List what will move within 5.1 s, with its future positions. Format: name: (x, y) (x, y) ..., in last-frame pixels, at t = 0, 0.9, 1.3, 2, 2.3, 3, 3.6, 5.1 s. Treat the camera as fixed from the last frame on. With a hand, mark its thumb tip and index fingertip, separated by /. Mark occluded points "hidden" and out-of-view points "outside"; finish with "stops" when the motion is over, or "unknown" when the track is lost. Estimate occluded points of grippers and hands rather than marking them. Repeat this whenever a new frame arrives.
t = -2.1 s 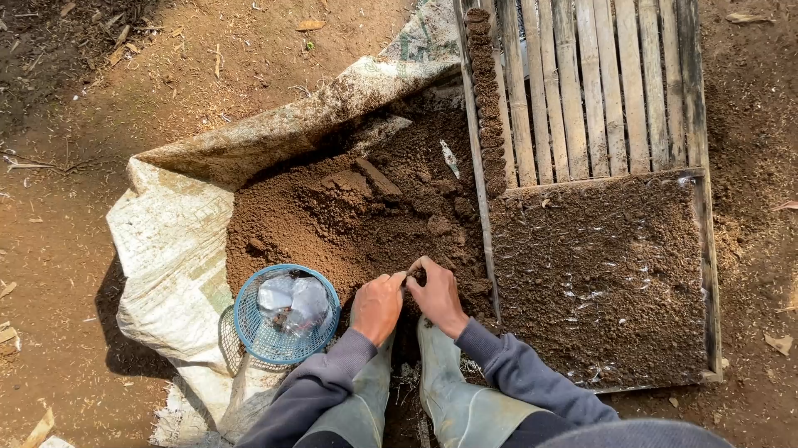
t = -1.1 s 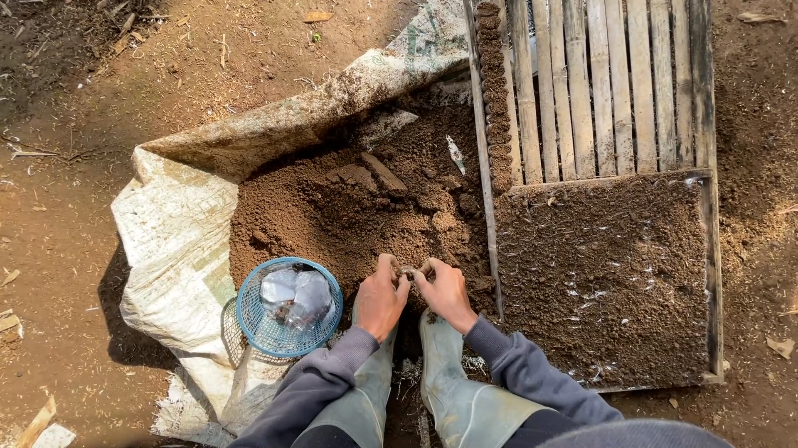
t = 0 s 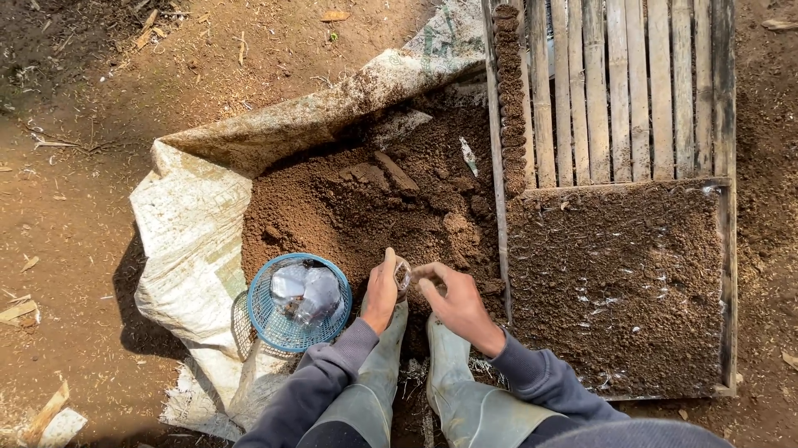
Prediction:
left hand: (390, 250)/(412, 277) (406, 254)/(433, 274) (415, 258)/(416, 280) (390, 245)/(411, 264) (396, 248)/(413, 271) (406, 254)/(412, 274) (401, 248)/(403, 275) (405, 251)/(422, 276)
right hand: (424, 281)/(415, 276) (413, 292)/(420, 291) (416, 288)/(417, 288) (421, 301)/(410, 284) (423, 289)/(425, 284) (416, 280)/(413, 272) (441, 264)/(428, 252) (415, 294)/(416, 288)

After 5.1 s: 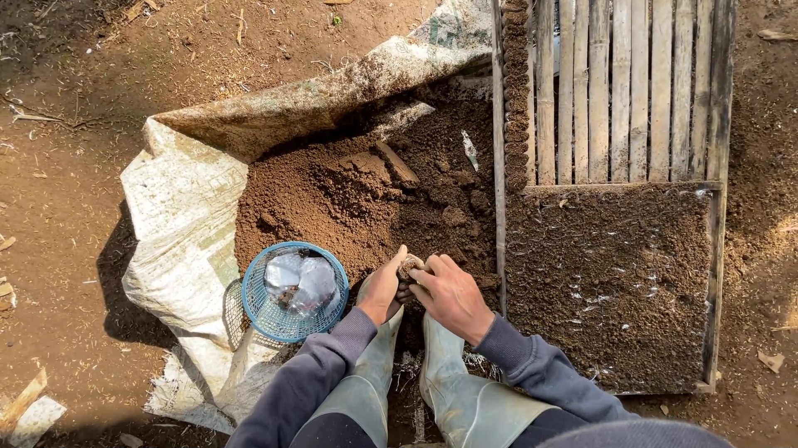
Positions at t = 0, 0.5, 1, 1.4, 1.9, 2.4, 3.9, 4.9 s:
left hand: (405, 243)/(422, 269) (402, 240)/(414, 266) (392, 238)/(410, 261) (398, 242)/(408, 271) (398, 244)/(399, 273) (392, 239)/(393, 270) (388, 240)/(392, 272) (398, 243)/(407, 269)
right hand: (414, 286)/(415, 280) (410, 281)/(412, 272) (420, 299)/(414, 297) (414, 263)/(414, 259) (419, 259)/(414, 251) (418, 297)/(419, 288) (422, 273)/(421, 268) (409, 282)/(410, 281)

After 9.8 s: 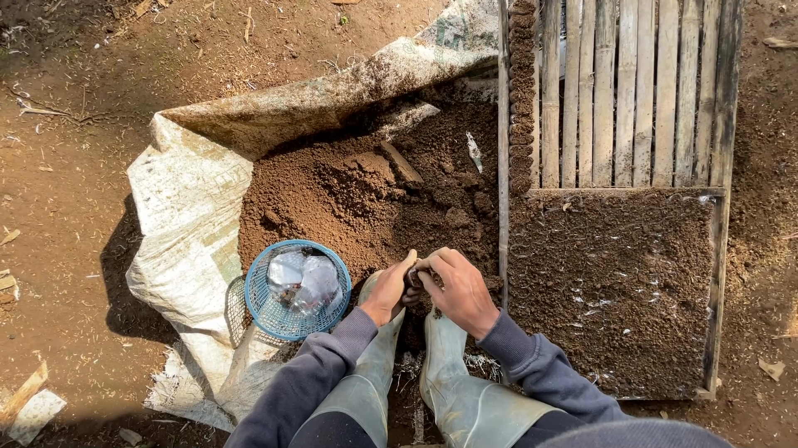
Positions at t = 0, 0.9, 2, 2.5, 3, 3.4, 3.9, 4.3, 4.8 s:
small clear plastic seedling bag: (418, 273) (433, 267) (424, 268) stops
left hand: (415, 248)/(416, 275) (435, 257)/(445, 260) (418, 238)/(433, 266) (417, 240)/(436, 262) (417, 244)/(435, 266) (415, 242)/(434, 264) (420, 248)/(432, 271) (412, 242)/(428, 265) (415, 241)/(418, 273)
right hand: (421, 273)/(420, 268) (441, 258)/(436, 257) (429, 282)/(428, 276) (430, 273)/(430, 266) (437, 271)/(435, 270) (430, 272)/(428, 267) (424, 281)/(431, 280) (434, 274)/(427, 271) (426, 282)/(425, 279)

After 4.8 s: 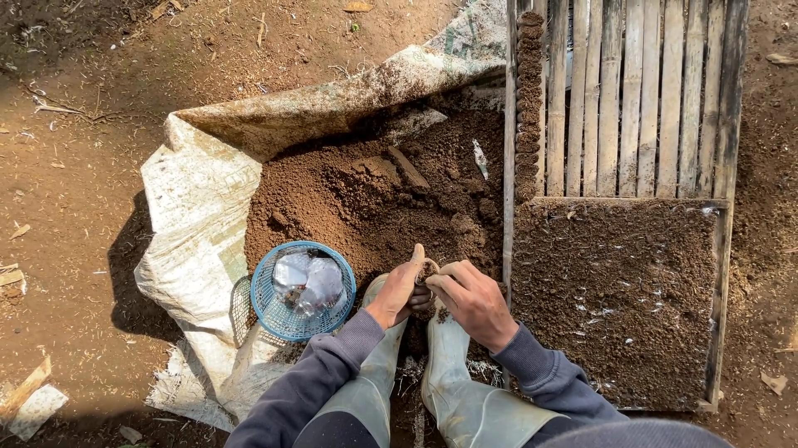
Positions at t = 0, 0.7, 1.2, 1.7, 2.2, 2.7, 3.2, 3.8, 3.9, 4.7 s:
small clear plastic seedling bag: (428, 273) (427, 271) (406, 259) (412, 267) (419, 274) (409, 264) (406, 264) (416, 269) (420, 268) (401, 303)
left hand: (422, 244)/(424, 276) (420, 243)/(420, 279) (393, 231)/(414, 257) (401, 239)/(413, 272) (410, 239)/(435, 268) (397, 235)/(410, 272) (394, 238)/(404, 272) (411, 248)/(419, 268) (418, 242)/(423, 266) (398, 242)/(406, 292)
right hand: (432, 285)/(432, 283) (432, 286)/(425, 277) (422, 316)/(425, 276) (436, 275)/(436, 268) (433, 273)/(424, 264) (455, 281)/(445, 273) (424, 293)/(425, 288) (433, 263)/(418, 251) (438, 268)/(428, 258) (478, 303)/(475, 280)

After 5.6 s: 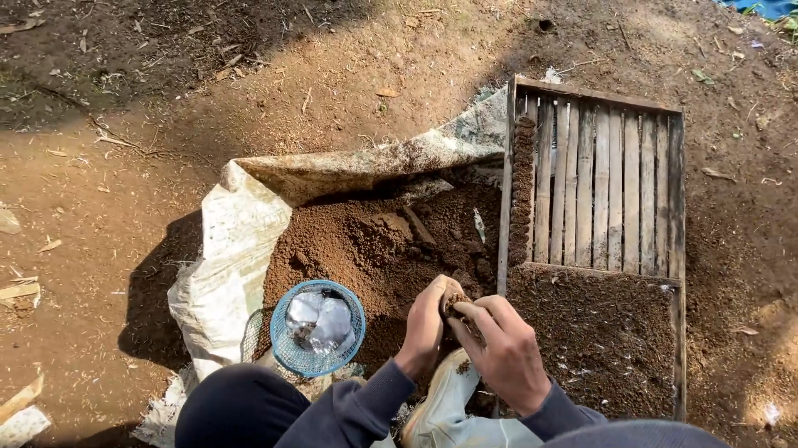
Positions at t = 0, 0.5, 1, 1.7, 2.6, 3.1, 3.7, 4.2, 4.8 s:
small clear plastic seedling bag: (454, 306) (464, 310) (459, 305) (451, 280) (465, 319) (452, 304) (453, 299) (459, 309) (458, 307)
left hand: (440, 280)/(460, 297) (448, 284)/(470, 302) (439, 281)/(462, 298) (435, 257)/(461, 276) (447, 295)/(465, 313) (437, 282)/(457, 300) stops
right hand: (454, 323)/(458, 306) (477, 325)/(479, 316) (467, 332)/(468, 305) (420, 351)/(433, 322) (483, 324)/(469, 311) (456, 331)/(463, 330) (470, 294)/(469, 289) (473, 312)/(468, 297) (458, 299)/(462, 300)

